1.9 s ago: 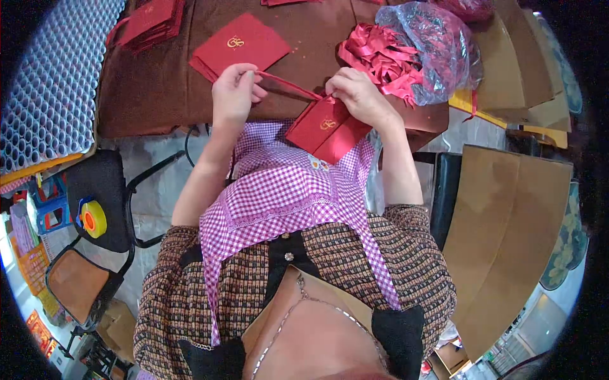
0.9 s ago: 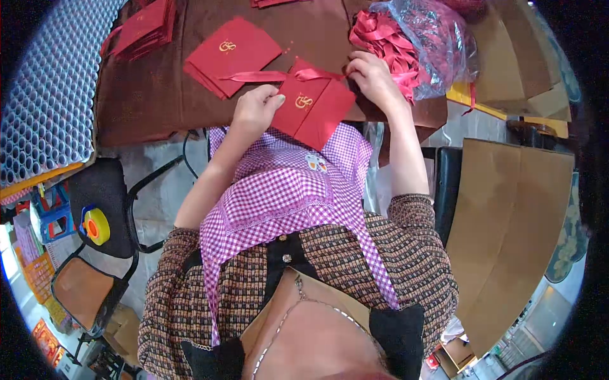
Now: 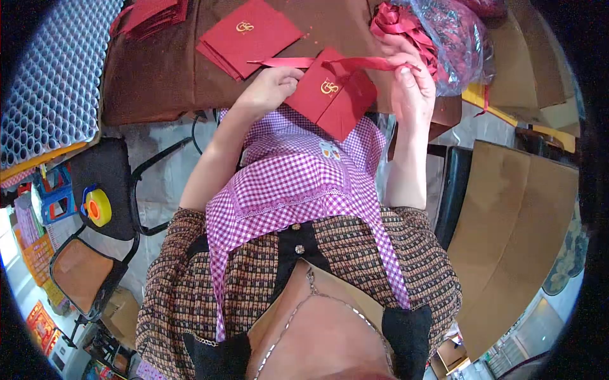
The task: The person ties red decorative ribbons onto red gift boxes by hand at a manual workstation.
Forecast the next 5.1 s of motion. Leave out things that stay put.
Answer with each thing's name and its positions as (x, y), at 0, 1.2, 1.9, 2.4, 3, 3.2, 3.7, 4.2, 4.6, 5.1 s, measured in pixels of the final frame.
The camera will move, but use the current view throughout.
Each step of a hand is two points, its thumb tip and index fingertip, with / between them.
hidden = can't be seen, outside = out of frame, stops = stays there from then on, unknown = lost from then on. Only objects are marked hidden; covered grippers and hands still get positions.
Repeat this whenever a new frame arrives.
red paper gift bag with gold logo: (333, 95) (338, 87) (341, 86) (343, 84) (341, 102) (347, 103) (352, 113) (341, 111) (344, 120) (332, 118)
red satin ribbon: (341, 63) (335, 66) (336, 68) (339, 66) (330, 96) (334, 102) (348, 123) (342, 123) (346, 126) (352, 83)
left hand: (295, 85)/(305, 79) (298, 88)/(305, 75) (303, 87)/(307, 76) (303, 88)/(309, 76) (322, 89)/(322, 74) (323, 90)/(324, 81) (332, 105)/(341, 105) (328, 92)/(323, 59) (325, 93)/(331, 97) (315, 86)/(325, 93)
right hand: (400, 67)/(391, 54) (318, 91)/(325, 89) (317, 93)/(325, 95) (321, 93)/(324, 84) (342, 76)/(340, 71) (346, 77)/(344, 74) (342, 98)/(339, 93) (351, 95)/(348, 91) (361, 87)/(360, 82) (391, 60)/(393, 59)

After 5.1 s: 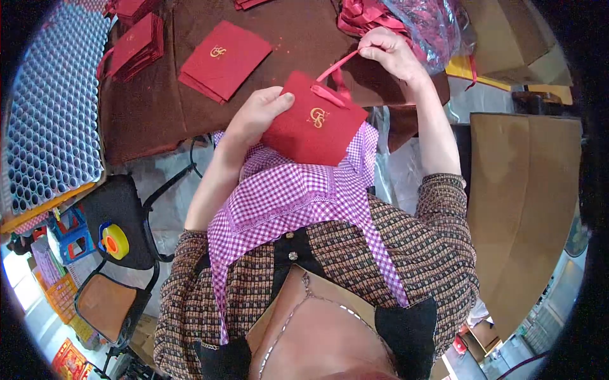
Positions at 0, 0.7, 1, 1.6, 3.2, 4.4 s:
red paper gift bag with gold logo: (314, 122) (305, 77) (311, 88) (305, 95) (306, 96) (303, 104)
red satin ribbon: (329, 84) hidden hidden (270, 66) (263, 66) (263, 70)
red satin ribbon: hidden hidden hidden (406, 68) outside (317, 33)
left hand: (291, 95)/(302, 100) (270, 64)/(271, 56) (278, 83)/(265, 67) (275, 86)/(272, 81) (280, 89)/(279, 76) (286, 92)/(281, 74)
right hand: (362, 52)/(363, 50) (335, 112)/(328, 81) (340, 99)/(328, 85) (410, 44)/(417, 52) outside (299, 78)/(298, 74)

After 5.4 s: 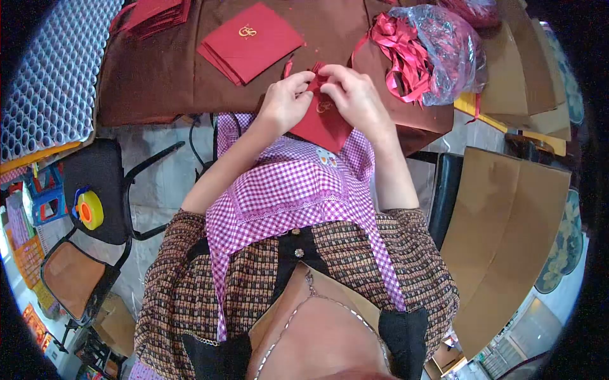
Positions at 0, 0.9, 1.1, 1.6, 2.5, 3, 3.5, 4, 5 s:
red paper gift bag with gold logo: (325, 112) (332, 124) (330, 123) (340, 120) (337, 112) (336, 112) (341, 109) (341, 107) (346, 106)
red satin ribbon: (287, 68) (292, 74) (291, 75) (311, 75) (311, 70) (316, 63) stops
red satin ribbon: (358, 49) (342, 103) (340, 103) (340, 93) (350, 89) (335, 86) (353, 85) stops
left hand: (310, 95)/(309, 78) (315, 96)/(314, 94) (312, 96)/(312, 95) (281, 63)/(274, 48) (310, 101)/(305, 102) (301, 100)/(308, 87) (299, 104)/(308, 90) (303, 98)/(308, 87) (310, 97)/(314, 87)
right hand: (330, 82)/(329, 72) (336, 90)/(335, 87) (333, 89)/(332, 87) (344, 85)/(340, 80) (377, 45)/(378, 44) (328, 90)/(326, 87) (328, 107)/(331, 103) (325, 106)/(328, 103) (321, 106)/(326, 103)

